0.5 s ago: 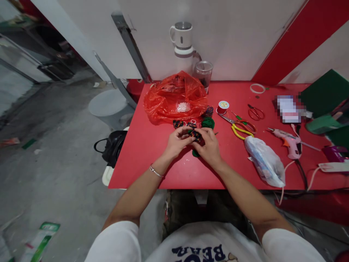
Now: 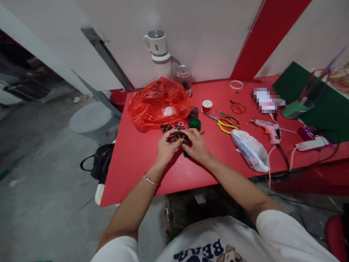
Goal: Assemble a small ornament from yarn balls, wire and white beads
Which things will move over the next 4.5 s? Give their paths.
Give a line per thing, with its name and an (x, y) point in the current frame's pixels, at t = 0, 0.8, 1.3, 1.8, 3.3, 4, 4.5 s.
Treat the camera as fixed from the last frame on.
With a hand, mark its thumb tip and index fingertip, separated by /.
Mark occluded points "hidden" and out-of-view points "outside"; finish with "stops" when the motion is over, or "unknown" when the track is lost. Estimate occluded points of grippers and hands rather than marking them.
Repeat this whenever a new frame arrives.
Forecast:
pink hot glue gun: (270, 129) (270, 129) (268, 127) (280, 128) (211, 123) (212, 125) (214, 123)
left hand: (184, 139)/(178, 131) (187, 142)/(181, 133) (184, 141)/(180, 132) (184, 141)/(180, 133) (180, 139)/(176, 127) (178, 141)/(174, 139) (177, 141)/(174, 135)
right hand: (180, 142)/(178, 131) (261, 142)/(256, 138) (265, 132)/(270, 134) (268, 145)/(269, 143) (208, 132)/(214, 128) (210, 135)/(215, 133) (209, 134)/(217, 134)

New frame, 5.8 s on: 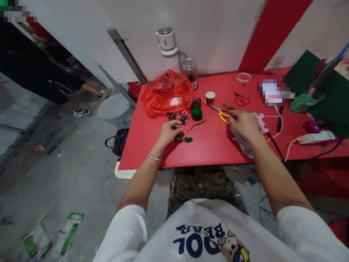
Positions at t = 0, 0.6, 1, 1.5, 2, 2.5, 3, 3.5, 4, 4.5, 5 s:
pink hot glue gun: (261, 122) (261, 122) (261, 122) (256, 120) (267, 116) (259, 118) stops
scissors with yellow and red handles: (222, 112) (215, 109) (211, 110) (220, 114) stops
left hand: (184, 129)/(182, 125) (179, 127)/(179, 126) (178, 127)/(178, 126) (179, 128)/(179, 126) (179, 128)/(178, 126) (175, 128)/(177, 124) (176, 127)/(175, 121) (181, 132)/(181, 133) (181, 130)/(179, 132) (182, 132)/(182, 132) (182, 133)/(184, 132)
right hand: (233, 116)/(232, 111) (221, 112)/(222, 111) (214, 116)/(215, 115) (259, 129)/(264, 126) (267, 126)/(274, 127) (202, 127)/(199, 126) (178, 130)/(178, 131) (176, 126)/(179, 129) (179, 123)/(180, 126) stops

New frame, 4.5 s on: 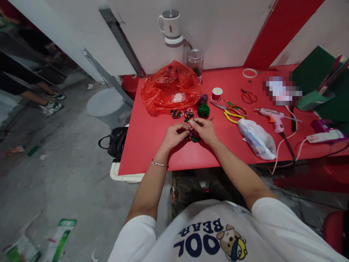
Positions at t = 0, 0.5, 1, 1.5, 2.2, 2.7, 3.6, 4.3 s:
dark multicolored yarn flower: (189, 135) (190, 134) (188, 135) (187, 131) (187, 128) (186, 134) stops
scissors with yellow and red handles: (229, 111) (229, 111) (229, 111) (229, 111) (229, 111) (227, 111) (232, 129) (202, 141)
left hand: (190, 132)/(189, 132) (190, 132)/(191, 131) (188, 127)/(186, 129) (185, 124)/(182, 125) (184, 123)/(181, 123) (187, 124)/(184, 127) stops
right hand: (189, 120)/(190, 126) (190, 119)/(190, 126) (191, 123)/(188, 120) (189, 127)/(186, 123) (184, 133)/(181, 121) (227, 111)/(229, 110) (229, 137)/(232, 119) (197, 143)/(202, 130)

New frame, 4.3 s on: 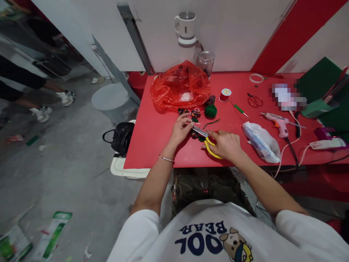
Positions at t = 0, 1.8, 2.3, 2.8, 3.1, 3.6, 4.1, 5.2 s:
scissors with yellow and red handles: (208, 140) (211, 140) (234, 122) (228, 118) (231, 119) stops
small green yarn leaf: (201, 139) (201, 139) (201, 139) (201, 139) (201, 139) (206, 137) (207, 134) (201, 128)
left hand: (194, 123)/(192, 125) (191, 119)/(191, 123) (191, 121)/(190, 125) (201, 140)/(201, 128) (200, 138)/(203, 128) (198, 135)/(199, 126) (197, 137)/(201, 127) (198, 128)/(198, 121)
right hand: (204, 142)/(208, 130) (206, 142)/(211, 131) (230, 126)/(234, 123) (227, 121)/(231, 120) (214, 135)/(211, 131) (207, 137)/(206, 138) (205, 136)/(202, 137) (204, 128)/(202, 134)

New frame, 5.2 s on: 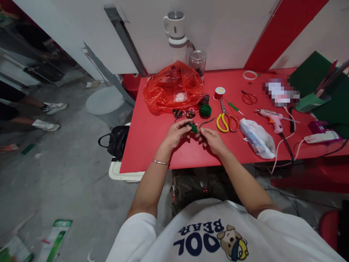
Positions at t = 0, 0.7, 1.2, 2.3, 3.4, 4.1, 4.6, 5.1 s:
dark multicolored yarn flower: (188, 129) (188, 136) (193, 134) (194, 134) (195, 135) (192, 133) (194, 130) (192, 127)
pink hot glue gun: (274, 118) (274, 118) (274, 118) (274, 118) (274, 118) (274, 118) (274, 118) (291, 120)
small green yarn leaf: (194, 128) (195, 130) (198, 125) (200, 124) (202, 124) (203, 127) stops
left hand: (192, 128)/(193, 121) (193, 125)/(194, 129) (197, 130)/(196, 125) (198, 134)/(197, 124) (199, 135)/(198, 123) (197, 130)/(194, 125) (197, 132)/(196, 125) (192, 130)/(191, 127)
right hand: (199, 128)/(197, 134) (193, 132)/(189, 127) (199, 124)/(195, 128) (201, 123)/(198, 123) (202, 122)/(200, 123) (203, 126)/(203, 127) (259, 118)/(261, 112) unknown

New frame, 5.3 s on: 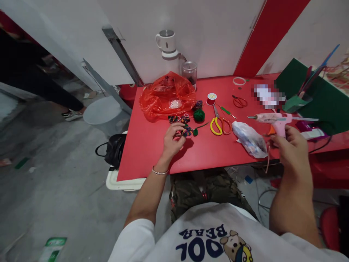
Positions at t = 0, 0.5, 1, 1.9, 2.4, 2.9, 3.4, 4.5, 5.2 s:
pink hot glue gun: (277, 121) (219, 119) (206, 119) (204, 121) (205, 120) (204, 120) (205, 120) (205, 120) (262, 109)
right hand: (269, 136)/(272, 130) (218, 129)/(228, 129) (216, 129)/(220, 126) (217, 131)/(219, 126) (217, 131)/(220, 127) (218, 130)/(219, 128) (217, 131)/(220, 129) (219, 131)/(220, 131) (260, 121)/(263, 121)

